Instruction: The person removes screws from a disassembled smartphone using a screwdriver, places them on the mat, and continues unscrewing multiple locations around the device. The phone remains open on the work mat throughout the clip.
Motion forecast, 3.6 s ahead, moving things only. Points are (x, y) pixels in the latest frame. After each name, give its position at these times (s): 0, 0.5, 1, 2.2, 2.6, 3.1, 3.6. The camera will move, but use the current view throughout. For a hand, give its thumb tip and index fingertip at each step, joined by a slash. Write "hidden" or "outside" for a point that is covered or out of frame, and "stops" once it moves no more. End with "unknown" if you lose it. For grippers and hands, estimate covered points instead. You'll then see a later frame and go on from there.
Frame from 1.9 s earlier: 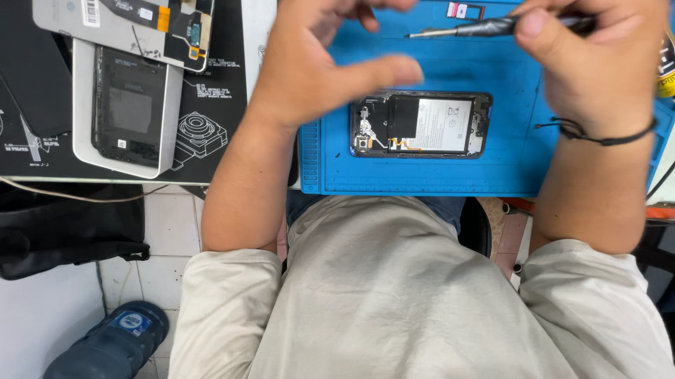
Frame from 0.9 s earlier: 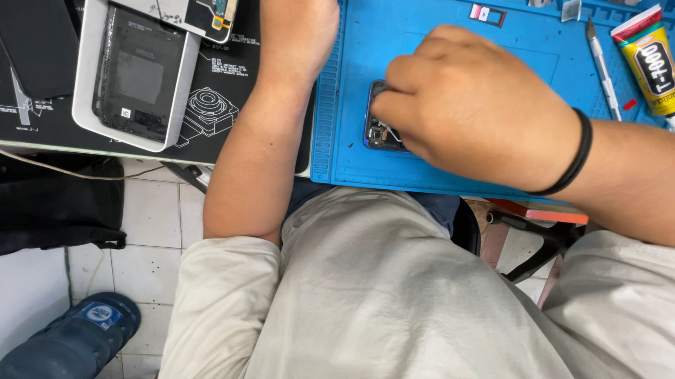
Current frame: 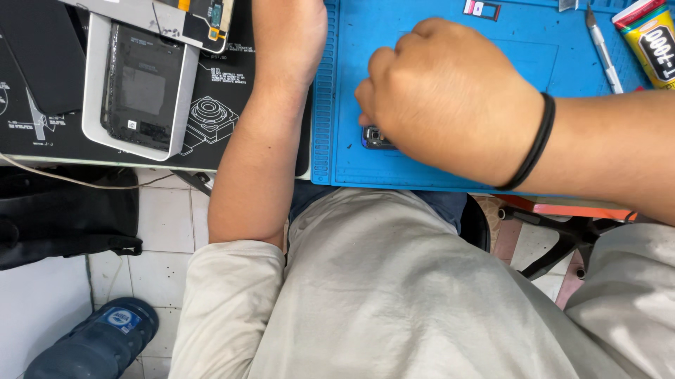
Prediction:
silver and black precision screwdriver: hidden hidden (514, 2) (500, 19) (504, 14) (508, 11) (500, 4)
right hand: (377, 128)/(399, 102) (397, 121)/(407, 109) (507, 25)/outside (512, 22)/(524, 21) (517, 15)/(530, 12) (513, 12)/(536, 3) (512, 9)/outside

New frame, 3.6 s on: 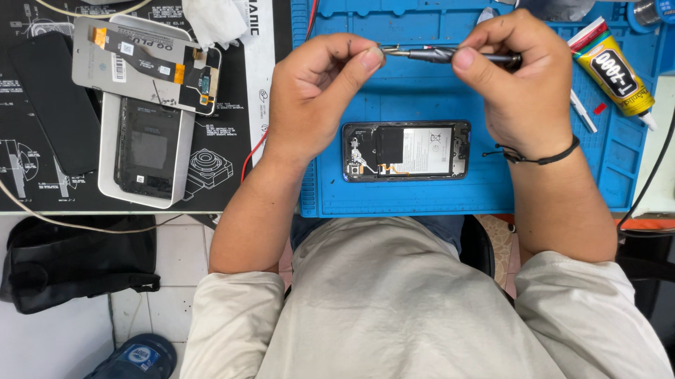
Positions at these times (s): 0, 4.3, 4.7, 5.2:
silver and black precision screwdriver: (447, 55) (387, 135) (446, 63) (449, 72)
left hand: (371, 61)/(375, 49) (322, 42)/(345, 51) (387, 95)/(385, 66) (388, 82)/(382, 77)
right hand: (457, 59)/(474, 47) (390, 150)/(405, 125) (459, 56)/(470, 65) (458, 60)/(465, 76)

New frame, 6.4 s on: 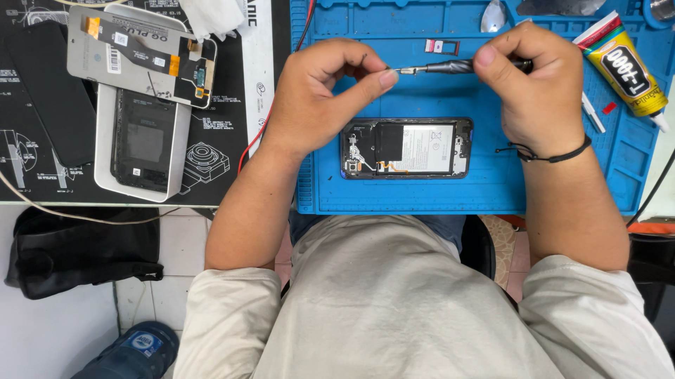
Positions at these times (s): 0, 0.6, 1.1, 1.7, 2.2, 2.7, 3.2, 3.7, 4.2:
silver and black precision screwdriver: (461, 67) (463, 74) (425, 139) hidden hidden hidden hidden (389, 101) (455, 56)
left hand: (392, 81)/(385, 74) (398, 91)/(390, 82) (324, 37)/(346, 55) (340, 36)/(349, 54) (339, 38)/(351, 45) (354, 40)/(340, 58) (359, 40)/(349, 56) (360, 35)/(364, 38) (390, 80)/(383, 58)
right hand: (478, 62)/(485, 68) (475, 61)/(483, 75) (435, 151)/(445, 138) (357, 176)/(360, 166) (338, 171)/(344, 171) (341, 174)/(349, 173) (369, 181)/(374, 177) (392, 110)/(407, 89) (461, 71)/(479, 45)

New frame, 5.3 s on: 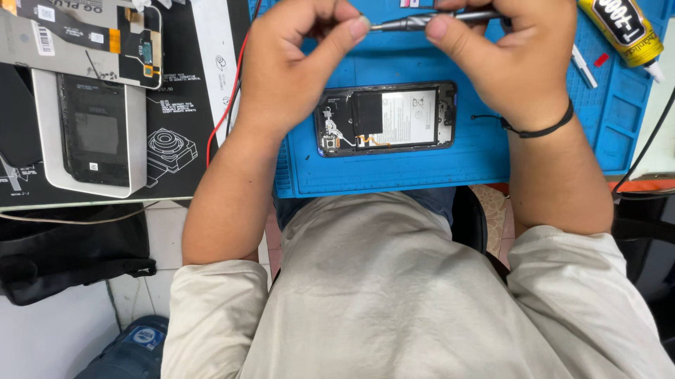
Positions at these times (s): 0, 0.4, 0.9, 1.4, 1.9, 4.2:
silver and black precision screwdriver: (430, 21) (424, 21) (509, 59) (590, 95) (494, 136) (373, 32)
left hand: (362, 28)/(357, 23) (341, 18)/(350, 18) (354, 27)/(352, 24) (337, 29)/(336, 38) (372, 112)/(374, 74) (378, 52)/(358, 36)
right hand: (441, 35)/(450, 16) (436, 20)/(444, 21) (457, 14)/(461, 17) (607, 118)/(624, 91) (503, 146)/(510, 132) (463, 37)/(476, 26)

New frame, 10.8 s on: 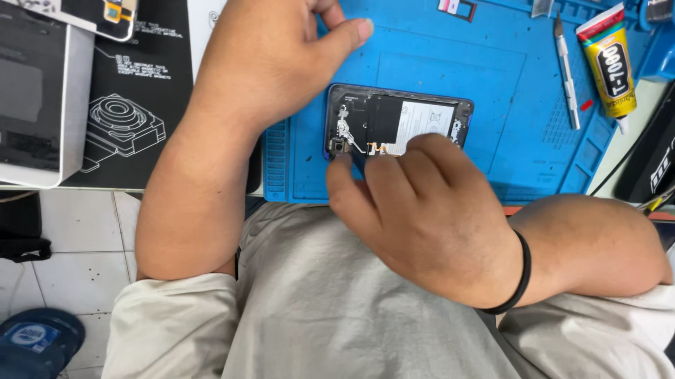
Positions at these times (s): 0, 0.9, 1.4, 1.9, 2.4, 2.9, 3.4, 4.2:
silver and black precision screwdriver: (359, 160) (369, 147) (374, 142) (481, 50) (459, 66) (502, 102) (502, 103) (523, 114)
opened smartphone with exposed battery: (398, 124) (398, 124) (398, 124) (398, 124) (398, 124) (417, 119) (422, 119) (410, 127)
right hand: (370, 186)/(345, 158) (386, 158)/(394, 161) (413, 157)/(423, 144) (497, 60)/(504, 57) (481, 62)/(476, 66) (518, 112)/(526, 101) (503, 130)/(522, 105) (408, 177)/(428, 94)

